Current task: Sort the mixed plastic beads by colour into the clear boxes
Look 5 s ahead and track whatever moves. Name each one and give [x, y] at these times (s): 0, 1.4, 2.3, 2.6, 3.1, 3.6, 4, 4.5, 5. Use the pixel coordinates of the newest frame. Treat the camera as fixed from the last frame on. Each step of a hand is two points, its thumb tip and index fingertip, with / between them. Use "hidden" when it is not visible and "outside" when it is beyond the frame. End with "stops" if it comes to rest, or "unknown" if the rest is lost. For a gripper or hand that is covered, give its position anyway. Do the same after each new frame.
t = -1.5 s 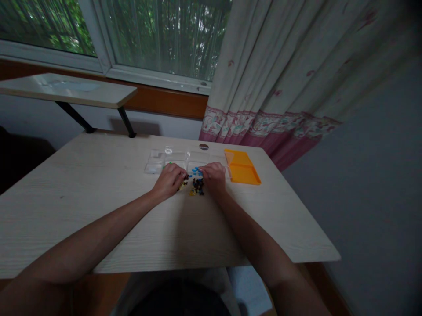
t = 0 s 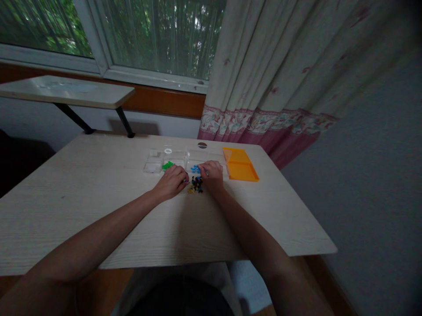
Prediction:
small blue bead: hidden hidden [184, 174] [184, 174] [192, 169] hidden hidden hidden hidden
left hand: [188, 183]/[187, 181] [189, 180]/[187, 180] [184, 172]/[182, 176] [184, 172]/[182, 177] [183, 172]/[185, 176] [184, 174]/[186, 174] [189, 186]/[195, 180] stops
right hand: [200, 166]/[198, 167] [198, 167]/[197, 167] [187, 176]/[185, 175] [187, 176]/[185, 173] [194, 169]/[193, 169] [201, 165]/[201, 165] stops

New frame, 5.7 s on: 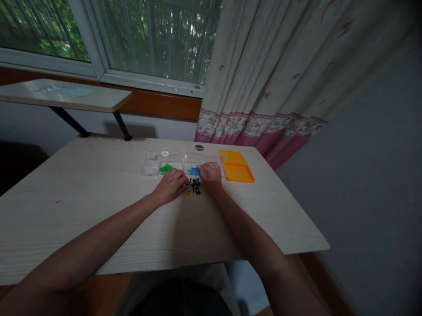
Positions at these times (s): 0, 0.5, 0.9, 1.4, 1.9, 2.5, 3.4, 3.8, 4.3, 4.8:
small blue bead: hidden [185, 187] [185, 187] [185, 186] [183, 182] [180, 177] hidden hidden hidden hidden
left hand: [188, 187]/[187, 185] [183, 182]/[182, 182] [185, 189]/[184, 185] [184, 185]/[182, 186] [179, 174]/[176, 178] [181, 176]/[178, 181] [181, 177]/[181, 180] [187, 190]/[192, 182] [187, 191]/[189, 186] [182, 186]/[188, 185]
right hand: [199, 167]/[198, 169] [198, 168]/[197, 170] [197, 167]/[196, 170] [197, 168]/[196, 170] [184, 181]/[182, 177] [182, 182]/[180, 182] [201, 168]/[199, 167] stops

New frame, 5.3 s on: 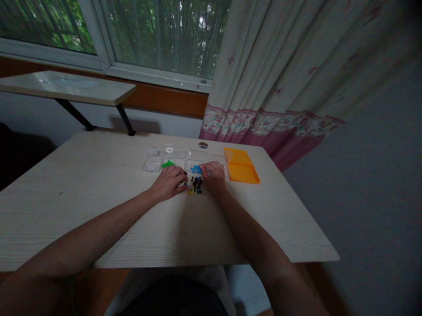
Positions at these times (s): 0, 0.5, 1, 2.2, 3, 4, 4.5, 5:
left hand: [188, 188]/[187, 183] [188, 185]/[185, 182] [186, 180]/[183, 180] [188, 188]/[184, 182] [188, 185]/[185, 184] [185, 174]/[182, 179] [185, 174]/[182, 179] [186, 174]/[189, 173]
right hand: [201, 167]/[200, 167] [201, 167]/[199, 167] [201, 167]/[199, 167] [203, 166]/[201, 166] [202, 167]/[200, 167] [187, 180]/[185, 178] [186, 179]/[185, 180] [207, 164]/[205, 165]

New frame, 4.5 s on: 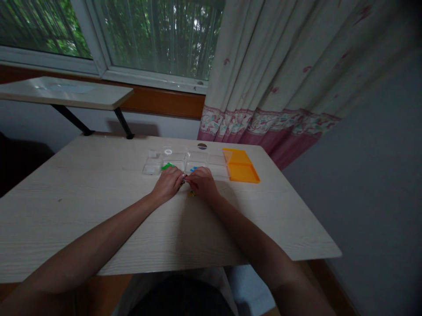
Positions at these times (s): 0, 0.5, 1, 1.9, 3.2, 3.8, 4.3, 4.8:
left hand: [185, 175]/[182, 180] [186, 176]/[189, 175] [188, 183]/[195, 176] [188, 188]/[192, 184] [187, 181]/[185, 180] [185, 176]/[183, 175] [186, 177]/[186, 163] [185, 176]/[187, 164]
right hand: [186, 180]/[185, 181] [207, 165]/[205, 165] [205, 167]/[203, 166] [202, 167]/[201, 168] [199, 180]/[199, 182] [204, 166]/[202, 166] [188, 178]/[186, 175] [190, 179]/[186, 177]

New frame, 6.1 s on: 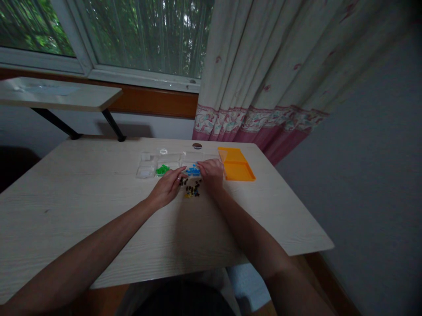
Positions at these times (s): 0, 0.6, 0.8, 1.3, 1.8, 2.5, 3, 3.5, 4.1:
left hand: [181, 179]/[186, 167] [190, 196]/[200, 191] [191, 198]/[202, 196] [185, 190]/[190, 189] [189, 191]/[192, 187] [190, 189]/[189, 188] [187, 185]/[188, 185] [181, 176]/[181, 177] [180, 174]/[180, 176]
right hand: [198, 165]/[197, 163] [198, 166]/[196, 165] [197, 166]/[196, 166] [198, 166]/[196, 166] [196, 166]/[195, 166] [194, 167]/[193, 167] [193, 168]/[192, 168] [186, 181]/[182, 176] [185, 176]/[181, 175]

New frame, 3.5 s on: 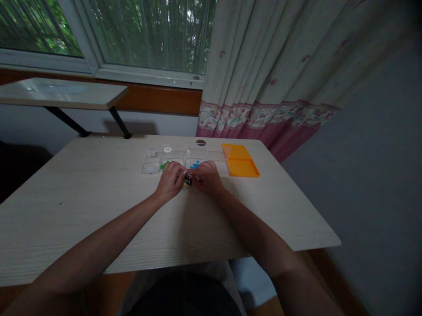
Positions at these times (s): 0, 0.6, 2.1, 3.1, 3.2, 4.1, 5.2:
left hand: [186, 172]/[186, 173] [185, 170]/[184, 172] [183, 182]/[185, 179] [182, 182]/[185, 181] [183, 182]/[185, 181] [186, 182]/[186, 179] [182, 176]/[181, 179]
right hand: [191, 176]/[187, 172] [189, 172]/[186, 171] [202, 163]/[200, 162] stops

